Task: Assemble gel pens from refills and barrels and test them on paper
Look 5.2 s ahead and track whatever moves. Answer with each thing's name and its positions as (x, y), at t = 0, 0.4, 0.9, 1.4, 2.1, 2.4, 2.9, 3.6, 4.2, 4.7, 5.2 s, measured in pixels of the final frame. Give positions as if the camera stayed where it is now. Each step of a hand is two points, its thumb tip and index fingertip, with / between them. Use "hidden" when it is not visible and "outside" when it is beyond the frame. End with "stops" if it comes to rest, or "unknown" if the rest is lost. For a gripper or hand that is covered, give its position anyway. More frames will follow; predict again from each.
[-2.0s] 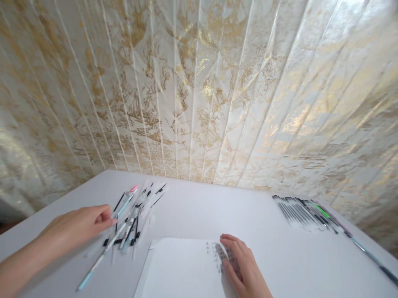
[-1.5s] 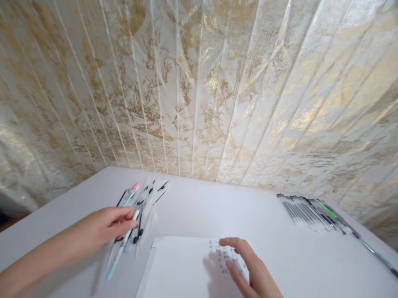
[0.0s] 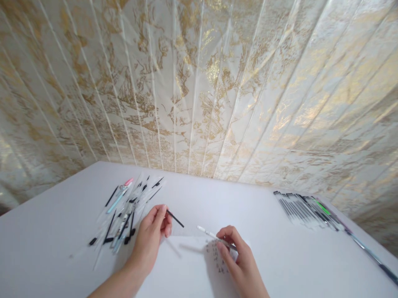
white patterned pen barrel with light blue end: (218, 238) (220, 240) (219, 242) (214, 246) (219, 237) (219, 236) (218, 239) (216, 240) (211, 245) (212, 241) (213, 237)
black ink refill: (175, 219) (173, 215) (174, 217) (194, 233) hidden hidden hidden hidden hidden hidden hidden
small metal pen tip cone: hidden hidden hidden hidden hidden hidden hidden (182, 230) (188, 240) (186, 236) (186, 234)
left hand: (167, 203)/(168, 213) (164, 204)/(164, 213) (165, 205)/(165, 213) (198, 233)/(201, 234) (121, 224)/(129, 227) (123, 224)/(127, 227) (168, 215)/(165, 220) (187, 232)/(185, 231) (193, 244)/(189, 243) (193, 239)/(188, 239) (191, 237)/(187, 236)
right hand: (221, 238)/(219, 242) (222, 242)/(223, 247) (220, 242)/(221, 248) (215, 247)/(213, 250) (220, 239)/(218, 241) (219, 238)/(218, 241) (219, 239)/(217, 242) (218, 242)/(216, 246) (215, 247)/(210, 251) (222, 238)/(223, 254) (228, 230)/(230, 248)

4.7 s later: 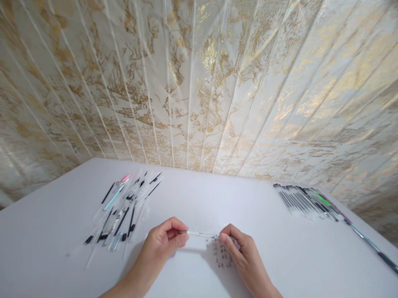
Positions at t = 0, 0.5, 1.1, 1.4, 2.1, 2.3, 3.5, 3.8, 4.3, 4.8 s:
white patterned pen barrel with light blue end: (210, 236) (211, 232) (208, 228) (211, 231) (214, 238) (230, 252) (240, 260) stops
small metal pen tip cone: (184, 232) (184, 230) (184, 226) (186, 231) (190, 240) (197, 251) (214, 250) (214, 250) (214, 251) (216, 253)
left hand: (191, 235)/(186, 235) (188, 233)/(185, 232) (185, 228)/(186, 228) (189, 235)/(187, 234) (189, 243)/(189, 248) (196, 251)/(195, 250) (181, 268)/(191, 228) (183, 266)/(193, 229) stops
right hand: (221, 233)/(222, 248) (227, 225)/(229, 243) (224, 229)/(222, 228) (226, 226)/(225, 234) (231, 225)/(228, 237) (218, 235)/(212, 246) (217, 253)/(219, 261) (216, 253)/(219, 261) (217, 256)/(221, 263) (219, 255)/(225, 263)

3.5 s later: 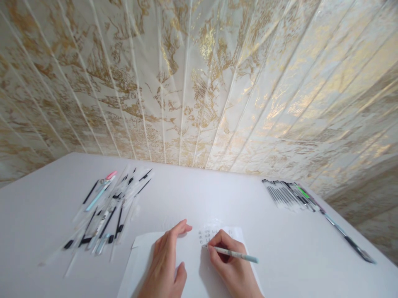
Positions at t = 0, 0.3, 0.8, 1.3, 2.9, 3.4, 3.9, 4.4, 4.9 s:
white patterned pen barrel with light blue end: (233, 253) (233, 254) (233, 253) (235, 254) (225, 240) (223, 237) (220, 237) (218, 236) (214, 238)
small metal pen tip cone: (207, 246) (207, 246) (207, 247) (210, 249) (198, 225) (196, 221) (193, 222) (198, 218) (194, 223)
translucent light blue pen cap: (103, 243) (103, 243) (103, 243) (103, 243) (103, 243) (125, 236) (152, 226) (178, 217) (182, 220)
left hand: (174, 266)/(185, 226) (176, 265)/(186, 227) (175, 264)/(188, 229) (174, 263)/(187, 229) (74, 196)/(83, 193) (96, 247)/(107, 241) unknown
right hand: (210, 249)/(212, 256) (209, 248)/(212, 256) (210, 251)/(214, 258) (212, 250)/(218, 258) (222, 237)/(220, 237) (224, 236)/(219, 233) (221, 238)/(216, 235) (219, 241)/(211, 238) (217, 243)/(210, 240)

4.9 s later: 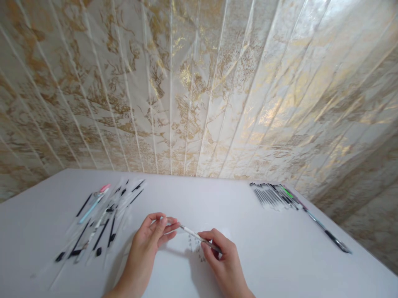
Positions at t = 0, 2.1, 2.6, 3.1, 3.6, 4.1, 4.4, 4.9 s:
white patterned pen barrel with light blue end: (201, 238) (320, 225) hidden hidden hidden hidden hidden hidden
clear pen barrel: hidden hidden hidden hidden hidden (161, 250) (180, 248) (187, 240)
right hand: (202, 243)/(198, 242) (327, 230)/(325, 233) (290, 212)/(291, 215) (180, 239)/(188, 261) (182, 240)/(188, 263) (173, 257)/(168, 243) (176, 253)/(177, 251) (185, 235)/(185, 239)

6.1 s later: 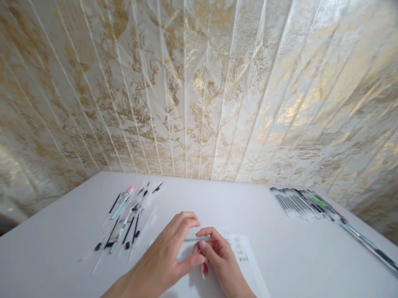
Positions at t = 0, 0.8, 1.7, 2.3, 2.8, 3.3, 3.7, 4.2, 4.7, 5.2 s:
left hand: (198, 254)/(201, 231) (128, 235)/(138, 236) (187, 234)/(187, 237) (184, 235)/(185, 236) (187, 239)/(183, 237) (184, 234)/(180, 233) (184, 236)/(181, 235) (187, 239)/(183, 239) stops
right hand: (201, 240)/(197, 239) (208, 234)/(204, 234) (206, 236)/(204, 235) (204, 238)/(205, 242) (206, 238)/(205, 240) (209, 233)/(208, 234) (209, 232)/(208, 234) (210, 231)/(208, 239) (208, 234)/(206, 238) (205, 237)/(205, 237)

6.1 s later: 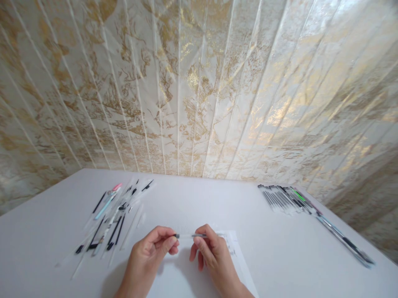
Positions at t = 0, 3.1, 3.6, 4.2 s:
clear pen barrel: (195, 236) (233, 250) (227, 252) (214, 272)
black pen end plug: (177, 236) (255, 257) (248, 265) hidden
clear pen cap: hidden (141, 220) (157, 224) (177, 229)
right hand: (195, 234)/(196, 244) (211, 240)/(214, 248) (213, 239)/(214, 244) (211, 265)/(212, 272)

